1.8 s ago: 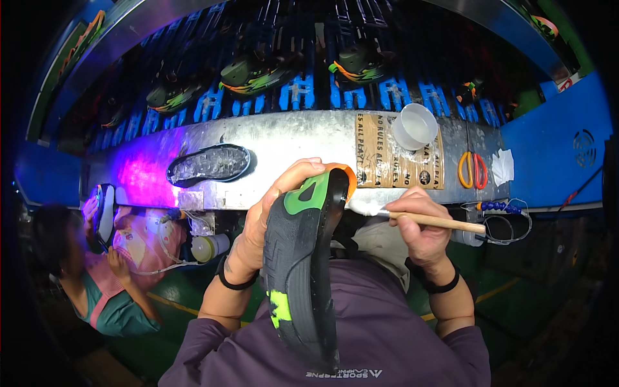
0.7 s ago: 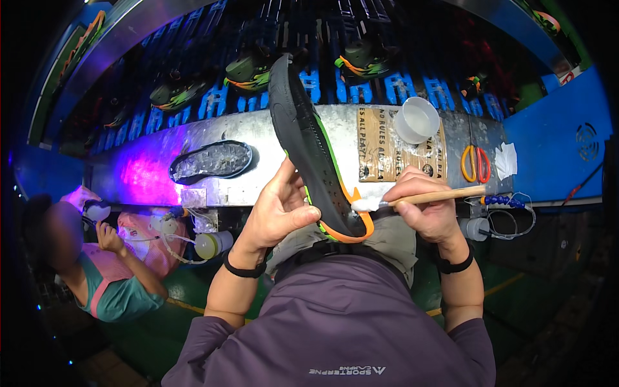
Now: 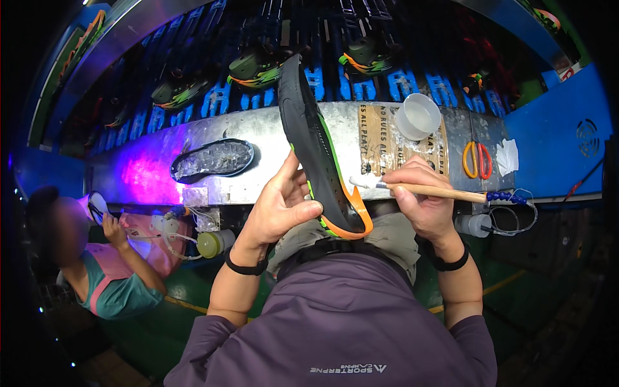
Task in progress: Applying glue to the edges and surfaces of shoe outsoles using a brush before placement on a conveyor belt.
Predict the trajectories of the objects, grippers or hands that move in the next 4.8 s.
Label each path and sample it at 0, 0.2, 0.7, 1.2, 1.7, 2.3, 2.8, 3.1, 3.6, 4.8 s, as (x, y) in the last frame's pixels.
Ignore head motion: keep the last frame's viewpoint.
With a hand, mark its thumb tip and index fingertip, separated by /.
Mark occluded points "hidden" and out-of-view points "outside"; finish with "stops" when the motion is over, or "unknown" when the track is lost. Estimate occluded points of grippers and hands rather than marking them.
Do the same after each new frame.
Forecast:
wooden-handled glue brush: (419, 190) (417, 202) (418, 207) (475, 162) (459, 156) (457, 156) (454, 152) (457, 155) (456, 163) (459, 130)
black outsole with orange heel and green trim: (316, 153) (307, 146) (294, 203) (258, 154) (239, 147) (246, 143) outside outside stops
left hand: (325, 209)/(313, 140) (324, 216)/(308, 144) (316, 230)/(308, 180) (238, 168)/(279, 150) (218, 162)/(254, 141) (210, 169)/(254, 158) (105, 30)/(130, 8) (122, 8)/(110, 17) (84, 62)/(63, 70) (264, 208)/(307, 195)
right hand: (395, 191)/(390, 184) (396, 205)/(390, 199) (400, 209)/(392, 204) (471, 152)/(474, 138) (454, 147)/(455, 137) (452, 147)/(453, 138) (451, 145)/(452, 136) (451, 148)/(452, 140) (447, 147)/(447, 144) (449, 124)/(445, 120)

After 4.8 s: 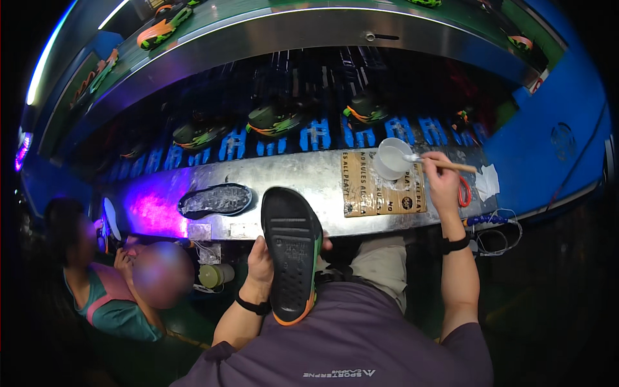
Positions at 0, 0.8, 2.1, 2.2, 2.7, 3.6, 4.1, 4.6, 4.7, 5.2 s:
wooden-handled glue brush: (441, 164) (389, 205) (355, 244) (355, 248) (367, 238) (371, 236) (370, 241) (415, 200) (418, 173) (417, 154)
black outsole with orange heel and green trim: (292, 253) (290, 219) (280, 213) (278, 212) (288, 215) (282, 210) (263, 219) (268, 239) (261, 217) (266, 215)
left hand: (273, 235)/(309, 226) (301, 253)/(300, 220) (296, 251)/(287, 218) (293, 250)/(285, 216) (295, 252)/(293, 212) (289, 243)/(287, 204) (292, 252)/(276, 213) (299, 248)/(282, 212) (289, 248)/(278, 215) (269, 235)/(286, 214)
right hand: (431, 159)/(428, 156) (373, 201)/(368, 189) (334, 242)/(332, 236) (335, 245)/(333, 239) (347, 247)/(343, 243) (349, 240)/(342, 234) (351, 241)/(346, 235) (393, 196)/(389, 190) (403, 171)/(401, 167) (408, 153)/(408, 152)

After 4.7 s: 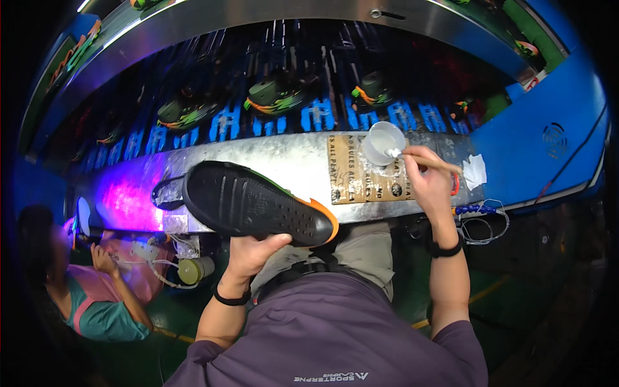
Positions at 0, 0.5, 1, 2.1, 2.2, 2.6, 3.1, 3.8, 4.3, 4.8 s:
wooden-handled glue brush: (424, 161) (420, 141) (374, 220) (370, 221) (374, 223) (376, 225) (387, 208) (424, 185) (418, 191) (416, 185)
black outsole with orange heel and green trim: (259, 204) (264, 202) (278, 192) (268, 185) (255, 185) (264, 259) (261, 220) (101, 24) (107, 26) (107, 26)
left hand: (292, 238)/(278, 202) (270, 224)/(286, 200) (294, 233)/(290, 197) (288, 232)/(283, 193) (292, 238)/(281, 198) (307, 242)/(291, 204) (298, 238)/(278, 188) (69, 75)/(114, 28) (104, 39)/(88, 45) (66, 82)/(58, 76)
right hand: (409, 158)/(406, 154) (411, 140)/(410, 139) (356, 231)/(349, 226) (349, 228)/(342, 224) (351, 227)/(344, 223) (353, 225)/(348, 219) (378, 206)/(368, 199) (419, 177)/(419, 167) (410, 183)/(412, 175) (409, 186)/(411, 181)

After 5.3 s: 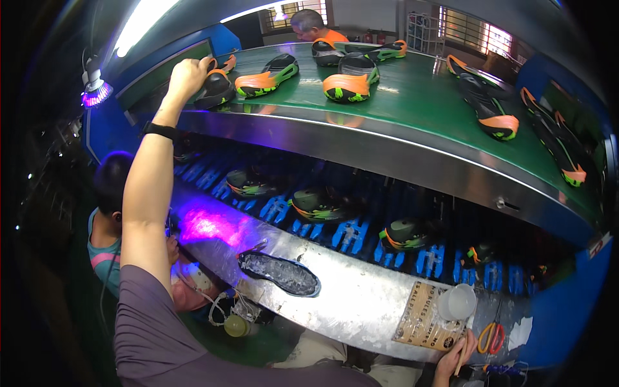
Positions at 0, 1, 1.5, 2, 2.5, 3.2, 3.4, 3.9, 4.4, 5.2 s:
wooden-handled glue brush: (463, 348) (479, 304) (482, 316) (427, 341) (427, 334) (432, 349) (429, 345) (426, 348) (416, 349) (405, 352)
black outsole with orange heel and green trim: (215, 83) (329, 328) (323, 353) (331, 363) (324, 355) (355, 358) (357, 360) (352, 356) (351, 352) (343, 346)
left hand: (219, 72)/(210, 74) (318, 308)/(346, 313) (323, 324)/(347, 331) (341, 340)/(355, 345) (336, 331)/(357, 343) (356, 349)/(367, 323) (356, 354)/(368, 322) (353, 351)/(361, 309) (348, 349)/(361, 314) (342, 342)/(356, 299)
right hand: (464, 341)/(469, 333) (471, 304)/(471, 303) (468, 312)/(469, 308) (407, 346)/(406, 341) (408, 339)/(407, 333) (411, 346)/(412, 341) (411, 339)/(411, 334) (403, 345)/(404, 340) (398, 346)/(398, 341) (386, 346)/(387, 340)

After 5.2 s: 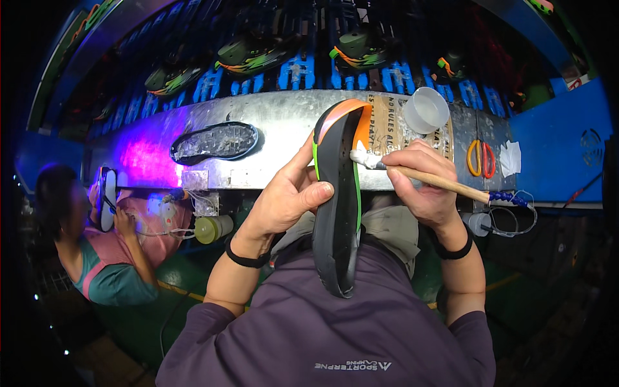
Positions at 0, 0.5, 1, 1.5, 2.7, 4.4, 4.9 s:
wooden-handled glue brush: (420, 176) (414, 204) (384, 179) (377, 157) (461, 157) (449, 136) (457, 114)
black outsole with orange heel and green trim: (339, 196) (329, 192) (328, 192) (319, 182) hidden hidden hidden
black outsole with orange heel and green trim: hidden hidden hidden hidden hidden (83, 32) (282, 153)
left hand: (336, 186)/(327, 128) (321, 179)/(326, 136) (319, 174)/(321, 136) (306, 156)/(308, 121) unknown
right hand: (392, 175)/(391, 166) (383, 203)/(382, 200) (361, 204)/(363, 201) (354, 188)/(356, 185) (458, 150)/(458, 143) (454, 139)/(454, 131) (441, 111)/(440, 111)

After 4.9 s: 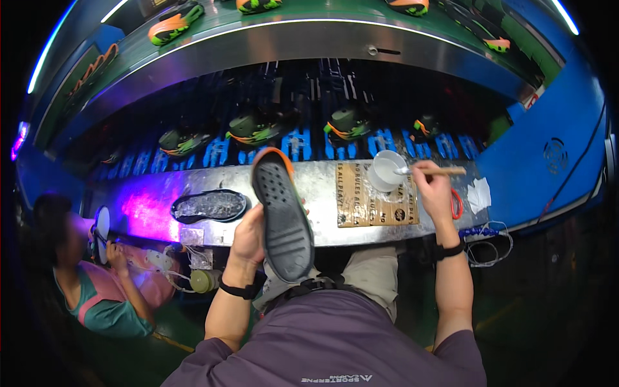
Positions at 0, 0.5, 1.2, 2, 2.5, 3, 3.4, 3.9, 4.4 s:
wooden-handled glue brush: (430, 171) (417, 165) (376, 203) (382, 210) (414, 172) (380, 215) (367, 233) (342, 229) (373, 195)
black outsole with orange heel and green trim: (282, 215) (296, 247) (301, 268) (317, 255) (310, 261) (314, 253) (308, 242) (308, 240) (303, 244)
left hand: (263, 204)/(289, 192) (274, 230)/(296, 222) (290, 240)/(311, 239) (305, 241)/(310, 210) (299, 273)/(308, 228) (302, 282)/(303, 223) (299, 274)/(295, 213) (299, 269)/(297, 208) (289, 271)/(294, 215)
right hand: (416, 171)/(415, 171) (406, 167)/(406, 168) (360, 215)/(357, 210) (365, 214)/(362, 209) (400, 175)/(401, 174) (362, 218)/(359, 211) (346, 237)/(344, 234) (328, 250)/(332, 247) (354, 201)/(350, 195)

